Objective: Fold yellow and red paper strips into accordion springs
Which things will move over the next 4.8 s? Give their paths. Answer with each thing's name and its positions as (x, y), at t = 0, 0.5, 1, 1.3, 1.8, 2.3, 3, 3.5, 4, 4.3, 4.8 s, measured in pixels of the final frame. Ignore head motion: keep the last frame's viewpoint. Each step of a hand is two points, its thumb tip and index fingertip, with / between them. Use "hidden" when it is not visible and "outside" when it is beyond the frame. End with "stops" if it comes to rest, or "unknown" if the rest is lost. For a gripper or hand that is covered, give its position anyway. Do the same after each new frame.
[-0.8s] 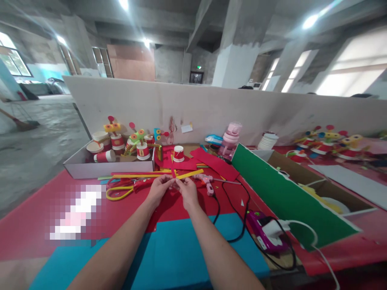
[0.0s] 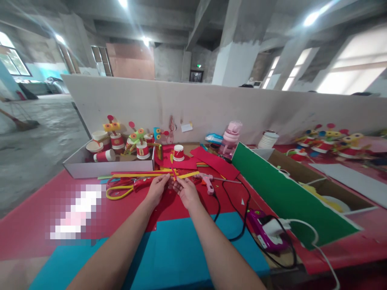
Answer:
interfolded yellow and red paper strips: (175, 177) (169, 175) (168, 174) (168, 174) (169, 174) (168, 173) (171, 176) (171, 177) (174, 178) stops
left hand: (170, 174)/(173, 179) (169, 175)/(166, 178) (167, 173)/(165, 174) (165, 172)/(162, 174) (166, 173)/(164, 174) (163, 171)/(160, 173) (170, 173)/(166, 179) (172, 176)/(167, 181) (171, 174)/(172, 178) (175, 180)/(175, 178) (175, 179)/(173, 180)

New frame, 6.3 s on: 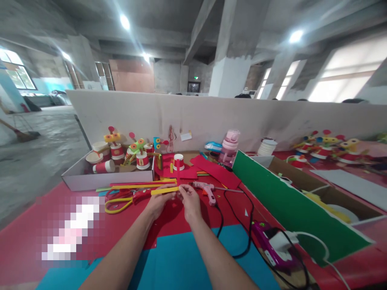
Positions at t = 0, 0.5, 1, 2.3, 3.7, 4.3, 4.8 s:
left hand: (177, 193)/(176, 187) (174, 190)/(173, 190) (173, 188)/(170, 191) (173, 188)/(170, 192) (171, 187)/(169, 189) (176, 190)/(175, 191) (176, 190)/(174, 191)
right hand: (179, 187)/(180, 186) (174, 189)/(176, 187) (174, 190)/(176, 191) (171, 193)/(174, 192) (190, 182)/(190, 186) (177, 189)/(179, 191) (177, 190)/(179, 187)

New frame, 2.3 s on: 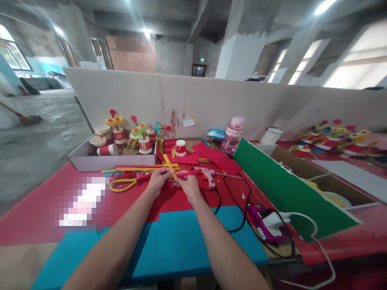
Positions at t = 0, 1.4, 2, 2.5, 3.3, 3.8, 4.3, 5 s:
right hand: (173, 176)/(176, 174) (191, 166)/(191, 170) (179, 172)/(180, 174) (178, 173)/(180, 171) (179, 171)/(179, 171) (181, 170)/(182, 170) (176, 173)/(179, 174) (177, 170)/(182, 173)

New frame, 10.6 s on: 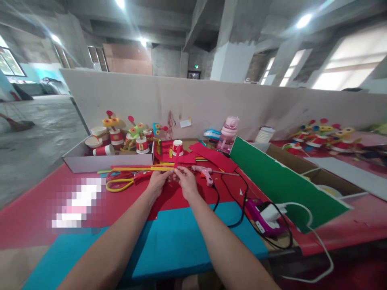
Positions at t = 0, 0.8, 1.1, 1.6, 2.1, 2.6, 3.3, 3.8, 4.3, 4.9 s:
right hand: (176, 169)/(177, 167) (174, 169)/(175, 169) (173, 171)/(173, 170) (174, 169)/(174, 170) (174, 170)/(177, 173) (174, 169)/(177, 172) (175, 168)/(177, 171) (186, 163)/(187, 169) (173, 169)/(175, 171) (176, 169)/(177, 171)

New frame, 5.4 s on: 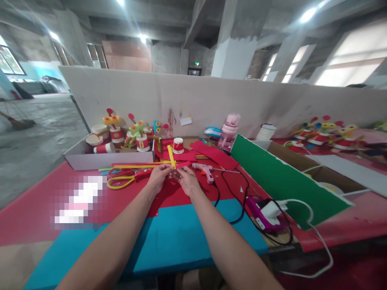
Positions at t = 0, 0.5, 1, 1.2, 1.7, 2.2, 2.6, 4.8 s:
interfolded yellow and red paper strips: (174, 166) (174, 167) (178, 165) (175, 166) (175, 167) (176, 168) (179, 167) (183, 163)
left hand: (175, 167)/(173, 169) (175, 169)/(174, 168) (177, 168)/(176, 170) (175, 166)/(174, 169) (174, 167)/(171, 170) (170, 163)/(167, 167) (165, 160)/(165, 162) (164, 151)/(163, 149)
right hand: (176, 167)/(178, 168) (175, 167)/(176, 165) (179, 165)/(180, 163) (175, 167)/(177, 165) (174, 168)/(174, 167) (175, 168)/(176, 170) (179, 165)/(180, 167) (181, 162)/(185, 163)

